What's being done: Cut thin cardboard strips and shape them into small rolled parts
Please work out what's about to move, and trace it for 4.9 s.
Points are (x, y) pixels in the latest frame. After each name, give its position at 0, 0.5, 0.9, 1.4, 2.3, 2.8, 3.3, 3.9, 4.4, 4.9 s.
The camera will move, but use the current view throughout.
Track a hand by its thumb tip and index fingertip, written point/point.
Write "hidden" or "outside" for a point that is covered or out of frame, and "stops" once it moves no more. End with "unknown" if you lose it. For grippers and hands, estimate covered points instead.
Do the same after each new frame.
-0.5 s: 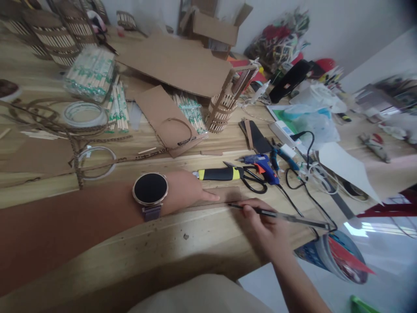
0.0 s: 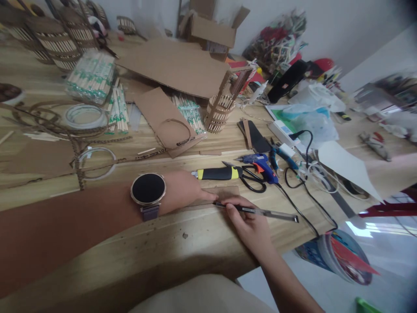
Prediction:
black and clear pen: (257, 211) (269, 224) (249, 223) (222, 233) (187, 222) (185, 222) (255, 212) (218, 206) (210, 152) (198, 147)
white and green card straightedge with brown back: (208, 195) (204, 196) (181, 199) (188, 199) (187, 199) (188, 198) (178, 200) (184, 186) (170, 140) (176, 141)
left hand: (190, 190)/(216, 200) (189, 188)/(219, 200) (158, 199)/(185, 197) (149, 203)/(179, 199) (152, 201)/(179, 201) (150, 202)/(179, 200) (149, 205)/(179, 199) (146, 293)/(141, 302) (156, 272)/(163, 273) (138, 236)/(142, 236)
right hand: (229, 203)/(224, 205) (243, 202)/(236, 196) (230, 204)/(224, 195) (183, 220)/(173, 211) (156, 219)/(151, 218) (155, 221)/(149, 220) (219, 199)/(213, 196) (210, 190)/(198, 191) (196, 142)/(191, 143) (191, 138)/(187, 140)

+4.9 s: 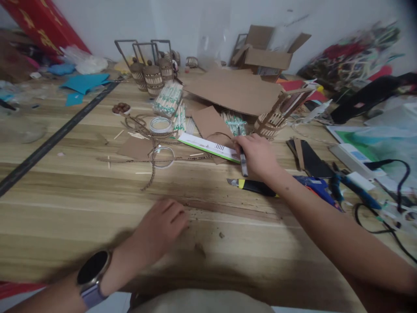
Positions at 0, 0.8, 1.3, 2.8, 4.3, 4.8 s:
black and clear pen: (242, 158) (202, 165) stops
long thin brown cardboard strip: (218, 208) (216, 207) (210, 206) (200, 203) stops
yellow and black utility knife: (255, 187) (255, 187) (252, 186) (208, 205) (204, 206) (215, 207)
left hand: (184, 220)/(186, 222) (177, 209)/(188, 210) (193, 238)/(191, 217) (198, 230)/(195, 212) (187, 226)/(193, 213) (191, 225)/(193, 213)
right hand: (238, 149)/(233, 150) (228, 168)/(229, 160) (253, 190)/(247, 184) (226, 208)/(215, 212) (224, 206)/(211, 213) (230, 205)/(222, 210)

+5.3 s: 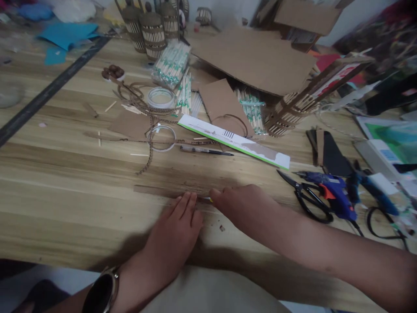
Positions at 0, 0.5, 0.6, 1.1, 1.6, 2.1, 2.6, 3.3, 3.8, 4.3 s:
long thin brown cardboard strip: (203, 199) (204, 198) (203, 198) (202, 196) (202, 195) (198, 194) (196, 195) (190, 193) stops
yellow and black utility knife: (215, 202) (227, 205) (227, 205) (221, 203) (233, 206) (232, 207) (237, 209) (235, 208) (246, 211) (259, 215)
left hand: (196, 217)/(196, 213) (196, 217)/(197, 211) (197, 217)/(197, 212) (201, 220)/(203, 215) (202, 218)/(203, 214) (208, 223)/(207, 220) (205, 221)/(207, 218) (214, 223)/(213, 220) (219, 224)/(214, 223) (221, 225)/(217, 222)
right hand: (234, 201)/(223, 204) (245, 203)/(233, 206) (245, 202)/(234, 205) (241, 202)/(229, 206) (253, 206)/(241, 207) (251, 207)/(240, 207) (257, 208)/(242, 207) (253, 207)/(243, 208) (264, 209)/(248, 206) (272, 211)/(255, 207)

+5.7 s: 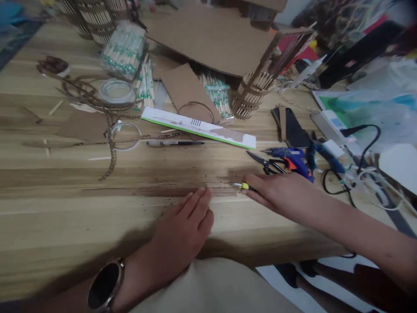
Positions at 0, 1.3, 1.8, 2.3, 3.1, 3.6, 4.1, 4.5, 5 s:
long thin brown cardboard strip: (162, 191) (165, 190) (163, 191) (171, 194) (177, 194) (174, 194) (177, 194) (183, 196) (176, 166)
yellow and black utility knife: (251, 188) hidden (236, 198) (271, 188) (174, 195) (168, 195) (195, 180) (214, 169) (225, 158)
left hand: (204, 220)/(204, 211) (164, 208)/(174, 193) (168, 207)/(174, 193) (180, 210)/(187, 196) (149, 196)/(154, 192) (152, 196)/(157, 194) (152, 196)/(154, 195) (151, 196)/(156, 194) (131, 185)/(137, 183)

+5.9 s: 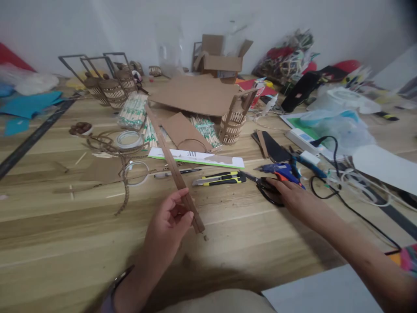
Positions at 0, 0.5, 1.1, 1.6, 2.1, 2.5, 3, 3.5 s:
long thin brown cardboard strip: (176, 172) (158, 163) (130, 170) (138, 170) (140, 171) (140, 171) (138, 170) (145, 174)
black scissors: (267, 188) (254, 217) (205, 228) (209, 228) (212, 229) stops
left hand: (194, 210)/(187, 189) (186, 199)/(181, 186) (168, 195)/(157, 179) (176, 196)/(164, 179) (176, 197)/(165, 182) (176, 196)/(167, 184) (168, 192)/(169, 202) (174, 196)/(173, 210)
right hand: (284, 194)/(266, 181) (248, 218)/(236, 203) (194, 242)/(189, 218) (191, 240)/(192, 225) (192, 241)/(195, 230) (192, 241)/(196, 231) (196, 241)/(196, 232) (193, 250)/(197, 231)

